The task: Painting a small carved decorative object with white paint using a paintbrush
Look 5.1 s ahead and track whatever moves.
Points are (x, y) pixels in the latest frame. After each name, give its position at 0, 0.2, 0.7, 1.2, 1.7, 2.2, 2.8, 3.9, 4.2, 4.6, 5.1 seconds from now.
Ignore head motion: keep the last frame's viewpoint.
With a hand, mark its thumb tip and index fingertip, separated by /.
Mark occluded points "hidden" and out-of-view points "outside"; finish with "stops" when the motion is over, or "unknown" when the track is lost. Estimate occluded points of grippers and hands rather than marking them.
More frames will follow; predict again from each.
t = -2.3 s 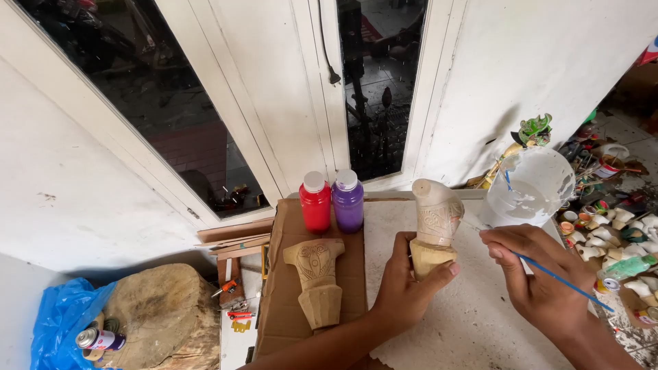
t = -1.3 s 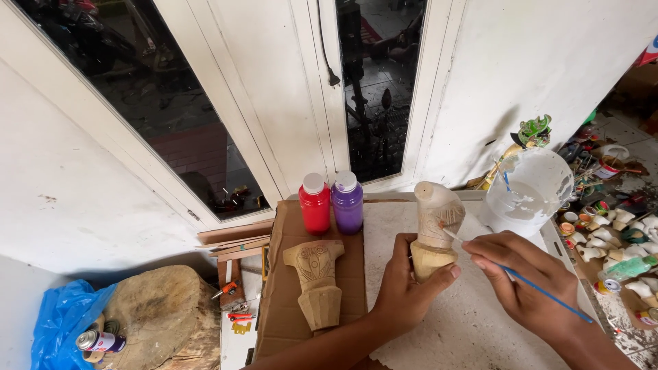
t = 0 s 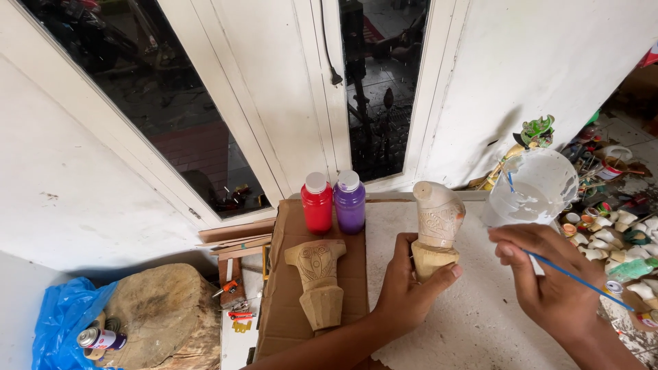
thin blue paintbrush: (550, 264) (546, 266) (524, 267) (521, 271) (525, 270) (611, 197) (570, 181) (520, 266) (528, 262) (515, 267) (523, 267)
left hand: (456, 268)/(436, 249) (454, 267)/(436, 249) (440, 257)/(440, 252) (438, 257)/(441, 250) (441, 260)/(440, 249) (447, 261)/(442, 249) (448, 262)/(443, 252) (436, 255)/(439, 250) stops
right hand: (510, 243)/(494, 235) (502, 246)/(491, 238) (486, 258)/(477, 246) (487, 264)/(471, 247) (487, 264)/(472, 251) (594, 191)/(585, 187) (548, 189)/(552, 184) (492, 259)/(482, 250) (499, 256)/(487, 249) (489, 263)/(478, 251) (497, 260)/(483, 248)

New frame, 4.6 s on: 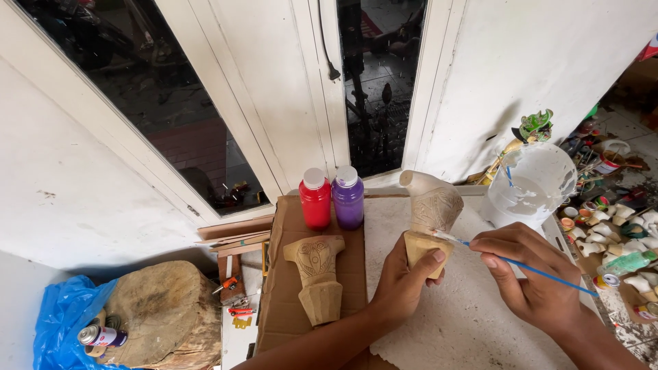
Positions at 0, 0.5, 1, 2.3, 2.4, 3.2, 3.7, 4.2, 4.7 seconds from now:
thin blue paintbrush: (514, 262) (522, 262) (526, 247) (520, 275) (522, 270) (516, 265) (528, 257) (528, 265) (529, 257)
left hand: (438, 252)/(438, 247) (435, 252)/(440, 248) (434, 251)/(439, 248) (455, 267)/(424, 239) (455, 267)/(420, 237) (450, 262)/(417, 239) (456, 266)/(414, 241) (455, 265)/(413, 240) (449, 264)/(419, 244)
right hand: (488, 258)/(477, 246) (496, 255)/(483, 243) (499, 243)/(487, 239) (490, 267)/(474, 257) (494, 264)/(480, 253) (489, 257)/(475, 247) (501, 251)/(490, 245) (499, 259)/(486, 250) (503, 249)/(488, 244)

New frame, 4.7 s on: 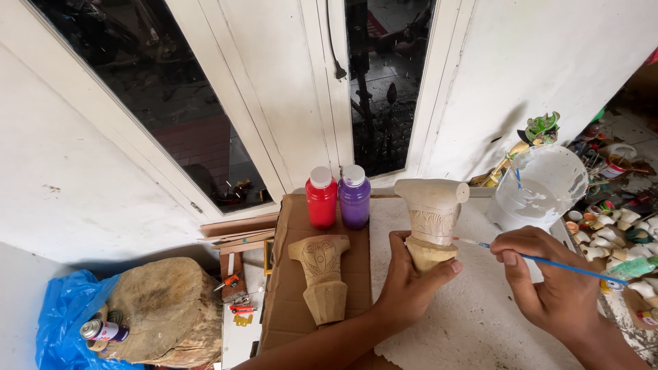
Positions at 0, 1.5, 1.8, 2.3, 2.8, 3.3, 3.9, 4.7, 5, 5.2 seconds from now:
thin blue paintbrush: (539, 260) (541, 269) (525, 269) (530, 271) (536, 268) (546, 265) (537, 272) (554, 262) (558, 261) (543, 275)
left hand: (456, 266)/(425, 245) (451, 264)/(429, 244) (455, 265)/(428, 245) (453, 263)/(428, 244) (446, 256)/(433, 245) (464, 269)/(449, 240) (464, 268)/(448, 240) (459, 266)/(451, 235) (464, 266)/(448, 236) (466, 269)/(444, 239)
right hand: (512, 252)/(496, 247) (508, 260)/(489, 250) (503, 256)/(484, 240) (502, 261)/(482, 248) (508, 261)/(484, 249) (516, 257)/(492, 247) (510, 267)/(487, 255) (523, 251)/(508, 246) (528, 251)/(514, 246) (511, 265)/(495, 254)

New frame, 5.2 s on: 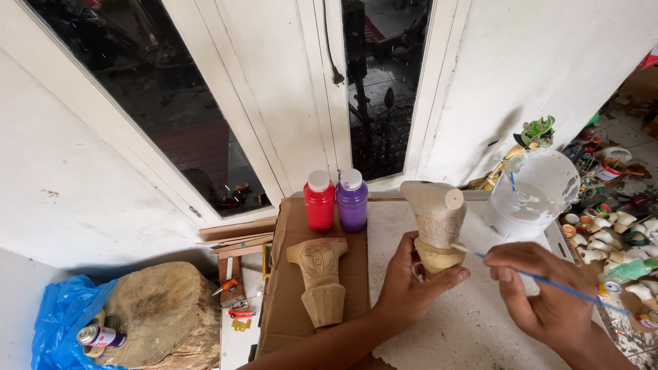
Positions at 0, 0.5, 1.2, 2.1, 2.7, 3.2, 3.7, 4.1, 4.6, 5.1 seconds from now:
thin blue paintbrush: (538, 277) (554, 279) (549, 267) (536, 280) (531, 279) (557, 259) (530, 278) (550, 274) (551, 269) (530, 266)
left hand: (463, 272)/(441, 242) (464, 273)/(442, 242) (460, 269)/(444, 242) (456, 270)/(445, 247) (459, 270)/(447, 246) (445, 266)/(432, 246) (448, 270)/(436, 246) (453, 272)/(435, 246) (448, 270)/(439, 243) (431, 274)/(437, 248)
right hand: (506, 268)/(491, 257) (516, 268)/(503, 261) (518, 256)/(504, 249) (505, 270)/(488, 259) (500, 270)/(486, 262) (525, 250)/(512, 247) (500, 269)/(486, 259) (513, 265)/(501, 257) (520, 258)/(504, 252) (508, 258)/(491, 246)

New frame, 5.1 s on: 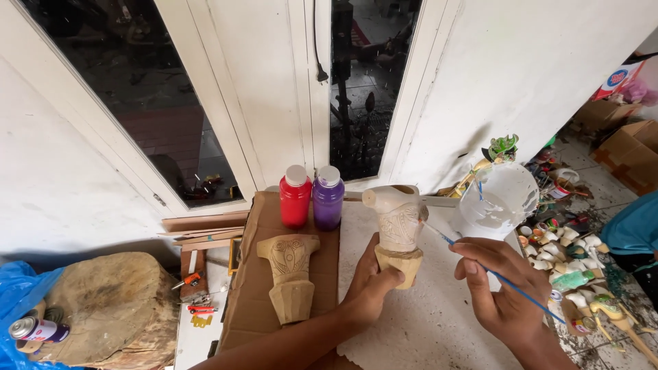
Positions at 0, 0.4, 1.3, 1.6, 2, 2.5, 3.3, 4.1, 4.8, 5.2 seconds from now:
carved wooden puppet torso with thin white coat: (398, 234) (395, 229) (400, 228) (399, 229) (397, 230) (395, 233) (404, 228) (411, 228) (404, 227) (405, 227)
thin blue paintbrush: (491, 269) (494, 272) (491, 277) (496, 278) (490, 271) (484, 279) (565, 210) (523, 198) (562, 211) (561, 215)
left hand: (400, 274)/(407, 249) (421, 270)/(409, 241) (415, 274)/(402, 245) (414, 273)/(402, 245) (412, 275)/(405, 244) (408, 264)/(411, 244) (418, 271)/(410, 242) (410, 266)/(405, 240) (405, 259)/(401, 238) (406, 259)/(401, 237)
right hand: (472, 261)/(458, 250) (470, 260)/(455, 251) (467, 266)/(453, 256) (470, 263)/(457, 254) (468, 260)/(455, 246) (461, 271)/(445, 260) (550, 202)/(550, 193) (508, 199)/(511, 197) (558, 204)/(546, 201) (546, 208)/(533, 207)

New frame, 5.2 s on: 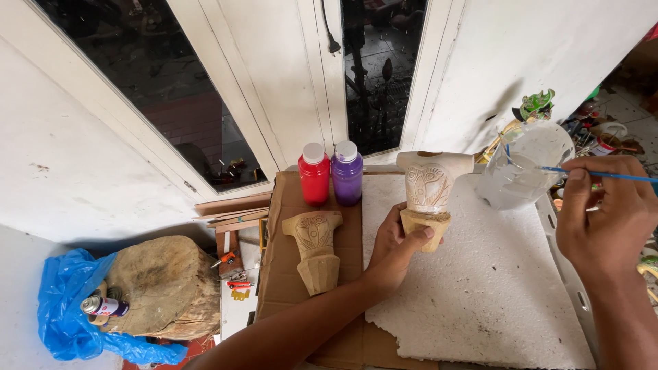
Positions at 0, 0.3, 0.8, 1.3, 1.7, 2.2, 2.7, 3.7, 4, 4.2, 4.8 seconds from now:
thin blue paintbrush: (601, 175) (597, 176) (600, 179) (527, 228) (508, 240) (508, 239) (508, 238) (520, 227) (530, 215) (519, 228) (513, 231)
right hand: (584, 168)/(569, 168) (579, 170)/(563, 174) (571, 165)/(569, 169) (515, 227)/(510, 211) (500, 235)/(490, 226) (496, 234)/(486, 225) (494, 235)/(487, 225) (506, 223)/(494, 216) (520, 209)/(506, 199) (503, 223)/(486, 215) (505, 228)/(487, 219)

